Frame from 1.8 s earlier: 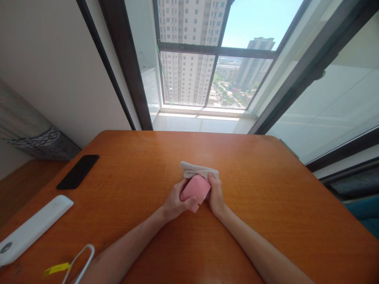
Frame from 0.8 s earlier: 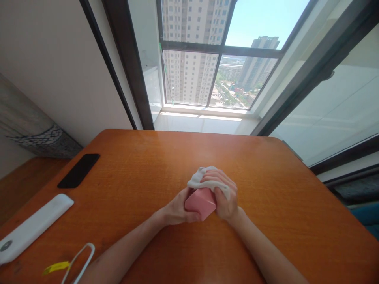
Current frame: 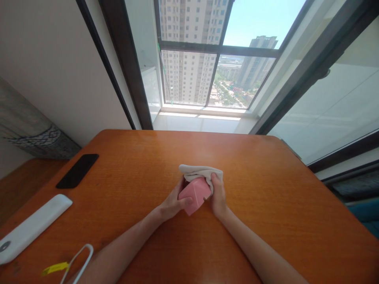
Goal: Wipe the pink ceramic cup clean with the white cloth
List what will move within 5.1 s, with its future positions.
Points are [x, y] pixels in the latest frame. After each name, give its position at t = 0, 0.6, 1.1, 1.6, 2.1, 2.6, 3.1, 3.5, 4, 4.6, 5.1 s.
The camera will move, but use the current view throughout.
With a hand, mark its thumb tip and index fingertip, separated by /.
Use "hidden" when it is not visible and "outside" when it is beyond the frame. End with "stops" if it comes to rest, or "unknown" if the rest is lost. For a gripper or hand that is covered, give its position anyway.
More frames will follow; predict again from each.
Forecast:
pink ceramic cup: [195, 195] [195, 194] [195, 192] [195, 192] [196, 191] [190, 197] [193, 196] [197, 196] [192, 204] [198, 197] [194, 200]
white cloth: [201, 174] [194, 186] [200, 171] [193, 189] [199, 171] [196, 179] [197, 176] [201, 175] [202, 185] [201, 176] [198, 182]
left hand: [194, 199]/[197, 178] [197, 193]/[200, 180] [195, 199]/[197, 174] [190, 188]/[192, 180] [196, 198]/[194, 173] [196, 200]/[193, 174] [196, 200]/[192, 169] [195, 206]/[190, 167] [205, 215]/[206, 186] [197, 205]/[190, 167] [196, 207]/[192, 168]
right hand: [211, 172]/[198, 174] [189, 215]/[177, 195] [210, 172]/[197, 173] [183, 224]/[172, 199] [208, 169]/[198, 175] [197, 194]/[186, 180] [203, 183]/[189, 178] [211, 171]/[201, 178] [198, 206]/[187, 196] [210, 171]/[201, 179] [204, 193]/[190, 184]

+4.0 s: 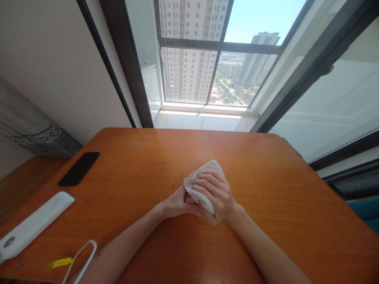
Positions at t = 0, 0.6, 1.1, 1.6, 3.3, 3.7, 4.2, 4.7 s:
pink ceramic cup: [193, 201] [199, 194] [196, 197] [195, 197] hidden [196, 198] stops
white cloth: [204, 182] [202, 174] [199, 180] [198, 177] [194, 184] [196, 179] stops
left hand: [206, 211]/[207, 183] [199, 202]/[191, 165] [197, 204]/[193, 166] [199, 201]/[198, 172] unknown
right hand: [199, 203]/[188, 193] [211, 168]/[202, 176] [205, 190]/[191, 181] [206, 183]/[191, 180] [193, 207]/[179, 193] [206, 186]/[190, 182] [201, 187]/[187, 182] [205, 180]/[191, 177]

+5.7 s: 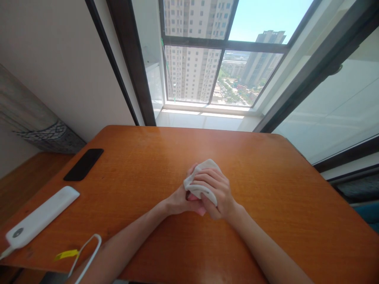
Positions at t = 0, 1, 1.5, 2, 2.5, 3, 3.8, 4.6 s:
pink ceramic cup: [197, 200] [196, 198] [204, 198] [200, 196] [197, 196] [197, 197] [195, 200] [197, 201]
left hand: [206, 209]/[205, 173] [205, 202]/[197, 164] [203, 213]/[197, 163] [204, 205]/[200, 165] [200, 205]/[196, 163] unknown
right hand: [201, 196]/[188, 188] [201, 189]/[188, 183] [218, 173]/[202, 178] [211, 177]/[198, 179] [207, 180]/[195, 182] [199, 186]/[188, 186] [200, 192]/[187, 188] [207, 194]/[194, 187]

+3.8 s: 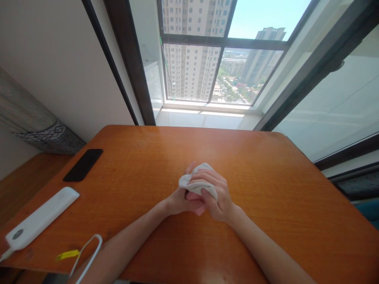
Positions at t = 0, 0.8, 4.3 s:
left hand: [206, 201]/[201, 166] [205, 209]/[208, 177] [206, 210]/[200, 168]
right hand: [200, 192]/[187, 189] [207, 194]/[194, 188] [194, 187]/[181, 180]

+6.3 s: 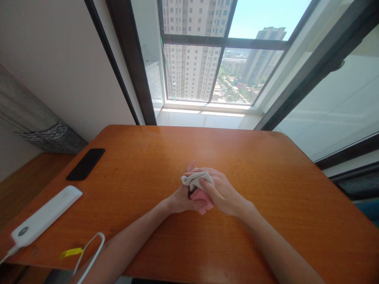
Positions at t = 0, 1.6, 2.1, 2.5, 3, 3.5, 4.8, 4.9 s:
pink ceramic cup: [201, 199] [203, 188] [202, 188] [202, 188] [202, 188] hidden [195, 193] [198, 193]
white cloth: [198, 179] [223, 161] [199, 180] [198, 186] [209, 174] [198, 181] [199, 181] [202, 177]
left hand: [209, 207]/[202, 166] [202, 193]/[194, 160] [199, 181]/[196, 163] unknown
right hand: [199, 181]/[185, 181] [238, 158]/[223, 154] [203, 206]/[185, 182] [196, 191]/[186, 177] [213, 168]/[207, 177] [196, 199]/[184, 188] [205, 186]/[193, 182] [212, 174]/[199, 178]

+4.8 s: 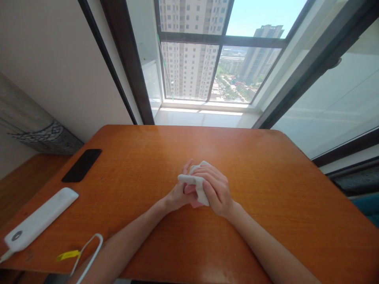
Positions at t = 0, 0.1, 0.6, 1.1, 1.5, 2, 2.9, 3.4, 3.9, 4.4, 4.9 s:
pink ceramic cup: [193, 193] [197, 193] [203, 194] [195, 194] [201, 190] [190, 191] [189, 190] [201, 189] [193, 194] [202, 189] [193, 195]
white cloth: [197, 181] [201, 177] [209, 175] [198, 183] [206, 171] [196, 183] [194, 182] [204, 169] [194, 180] [206, 170] [197, 184]
left hand: [204, 198]/[193, 160] [202, 197]/[194, 160] [201, 205]/[194, 160] [207, 203]/[198, 163] [202, 199]/[192, 160] [205, 192]/[194, 160] [204, 193]/[193, 160] [201, 197]/[190, 158] [207, 201]/[193, 158] [201, 200]/[191, 159] [207, 209]/[200, 161]
right hand: [204, 186]/[191, 183] [210, 174]/[198, 178] [218, 168]/[213, 181] [206, 185]/[194, 188] [213, 167]/[207, 177] [201, 188]/[189, 186] [198, 186]/[186, 182] [210, 164]/[207, 175] [200, 185]/[186, 185] [211, 165]/[209, 175] [200, 187]/[191, 188]

